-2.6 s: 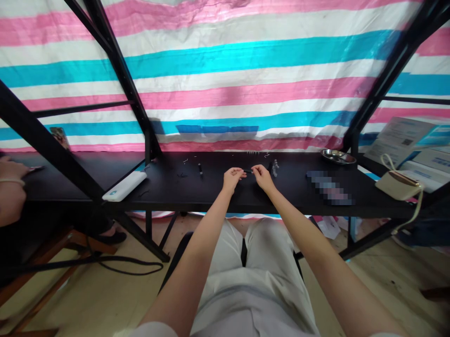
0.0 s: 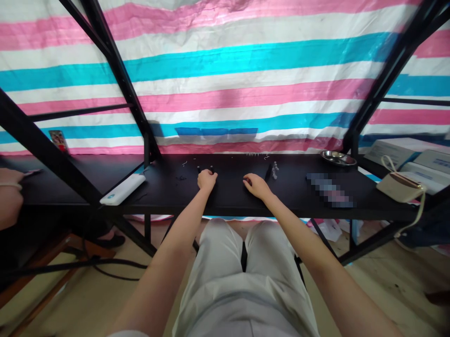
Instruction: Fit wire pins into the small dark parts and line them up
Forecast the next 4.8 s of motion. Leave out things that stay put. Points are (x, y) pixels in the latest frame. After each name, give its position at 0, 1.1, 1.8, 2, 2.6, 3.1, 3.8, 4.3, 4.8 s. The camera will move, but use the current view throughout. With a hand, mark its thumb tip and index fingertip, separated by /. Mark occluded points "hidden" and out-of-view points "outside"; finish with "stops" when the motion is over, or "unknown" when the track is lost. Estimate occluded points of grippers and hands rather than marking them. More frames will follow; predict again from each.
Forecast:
left hand: (216, 174)/(214, 175) (208, 174)/(204, 175) (264, 178)/(270, 168) (265, 175)/(271, 166) (265, 174)/(265, 173) (242, 172)/(241, 170) (245, 178)/(246, 175) (245, 180)/(245, 177) (246, 179)/(244, 180)
right hand: (245, 181)/(242, 179) (247, 177)/(244, 178) (277, 176)/(282, 170) (275, 177)/(280, 174) (276, 177)/(277, 177) (255, 178)/(256, 179) (253, 180)/(252, 180) (249, 181)/(250, 181) (246, 181)/(248, 183)

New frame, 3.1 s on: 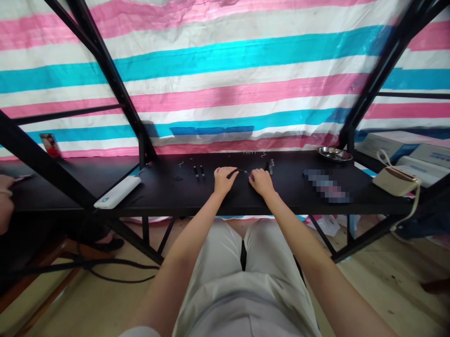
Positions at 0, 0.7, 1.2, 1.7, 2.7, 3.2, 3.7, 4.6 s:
small dark tube part: (233, 173) (236, 178) (235, 178) (238, 175) (208, 170) stops
left hand: (237, 172)/(237, 169) (241, 178)/(242, 175) (241, 179)/(241, 176) (242, 178)/(240, 180) (210, 173)/(208, 174) (211, 173)/(207, 174) (253, 176)/(256, 164) (260, 173)/(261, 172)
right hand: (251, 177)/(252, 178) (249, 179)/(249, 179) (245, 180)/(246, 181) (242, 180)/(244, 182) (241, 182)/(242, 183) (242, 181)/(243, 182) (280, 172)/(283, 168) (271, 174)/(274, 174)

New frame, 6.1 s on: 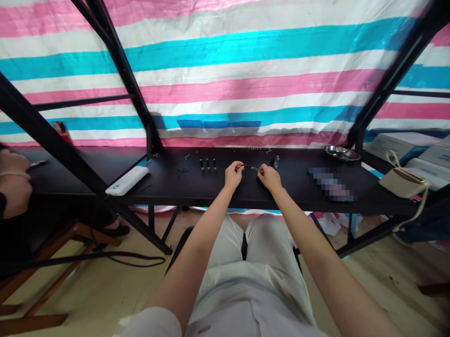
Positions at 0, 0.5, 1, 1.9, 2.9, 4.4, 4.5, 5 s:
small dark tube part: (214, 164) (214, 164) (214, 164) (214, 164) hidden (197, 170) (197, 171) (209, 173)
small dark tube part: (240, 167) (240, 169) (242, 170) (247, 169) (219, 164) (212, 167) (212, 166) (219, 166)
left hand: (242, 168)/(244, 165) (244, 168)/(246, 165) (246, 170)/(247, 167) (251, 172)/(250, 173) (221, 168)/(219, 168) (200, 170)/(201, 172) (200, 170)/(202, 172) (212, 173)/(215, 172)
right hand: (260, 172)/(260, 172) (260, 173)/(260, 172) (261, 172)/(260, 172) (251, 175)/(253, 175) (252, 175)/(255, 179) (210, 169)/(210, 166) (211, 168)/(210, 166) (222, 168)/(221, 167)

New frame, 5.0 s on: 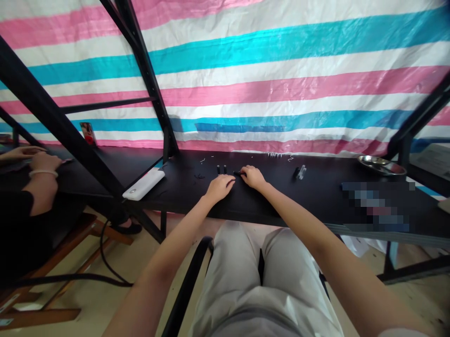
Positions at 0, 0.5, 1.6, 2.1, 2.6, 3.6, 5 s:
small dark tube part: (229, 182) hidden (231, 171) hidden hidden hidden (237, 161)
small dark tube part: (239, 173) (249, 176) (241, 172) (239, 171) (236, 171) (238, 171) hidden
left hand: (232, 181)/(235, 180) (245, 179)/(246, 178) (230, 168)/(233, 170) (231, 168)/(235, 169) (230, 168)/(234, 169) (232, 171)/(236, 169) (240, 163)/(242, 158)
right hand: (243, 175)/(241, 174) (253, 180)/(249, 178) (241, 176)/(240, 173) (239, 177)/(239, 174) (236, 176)/(238, 176) (237, 178)/(240, 176) (243, 174)/(243, 173)

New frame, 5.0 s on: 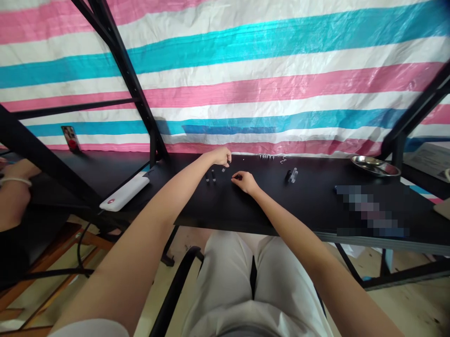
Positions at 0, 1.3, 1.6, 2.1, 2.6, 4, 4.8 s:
small dark tube part: (224, 167) hidden hidden (218, 178) stops
small dark tube part: hidden hidden hidden hidden (292, 180) (253, 192) (247, 188)
wire pin with clear base: hidden hidden hidden hidden hidden (293, 181) (265, 183)
left hand: (228, 168)/(230, 163) (218, 180)/(220, 175) (218, 183)/(222, 174) (248, 159)/(251, 151) (287, 187)/(293, 171) (258, 191)/(259, 189) (253, 186)/(253, 184)
right hand: (232, 181)/(232, 179) (223, 183)/(226, 183) (223, 184)/(225, 182) (268, 172)/(266, 168) (306, 181)/(304, 178) (293, 184)/(295, 184) (270, 187)/(271, 187)

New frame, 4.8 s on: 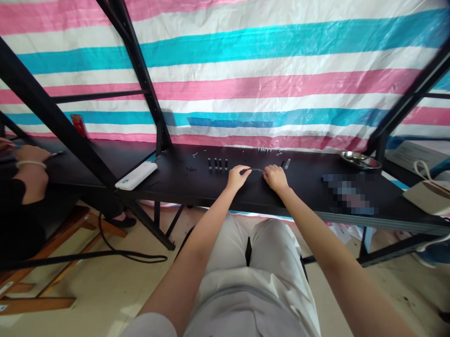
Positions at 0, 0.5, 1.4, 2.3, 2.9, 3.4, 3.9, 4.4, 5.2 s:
small dark tube part: (245, 171) (244, 172) (248, 174) (252, 166) (231, 164) stops
small dark tube part: (283, 165) (283, 165) (283, 165) (283, 165) (283, 165) (283, 165) (283, 165) (272, 166) (250, 169)
wire pin with clear base: (288, 164) (288, 164) (288, 164) (288, 164) (288, 164) (288, 164) (288, 164) (276, 166) (257, 172)
left hand: (250, 171)/(251, 169) (249, 171)/(250, 170) (253, 174)/(253, 173) (221, 164)/(224, 164) (217, 168)/(217, 165) (224, 164)/(227, 164) (255, 182)/(255, 182) (255, 181)/(255, 179) (249, 171)/(253, 168)
right hand: (265, 174)/(266, 174) (266, 174)/(266, 175) (260, 175)/(261, 177) (249, 170)/(251, 172) (231, 169)/(232, 169) (258, 156)/(260, 153) (280, 167)/(290, 165) (269, 170)/(273, 172) (257, 174)/(257, 174)

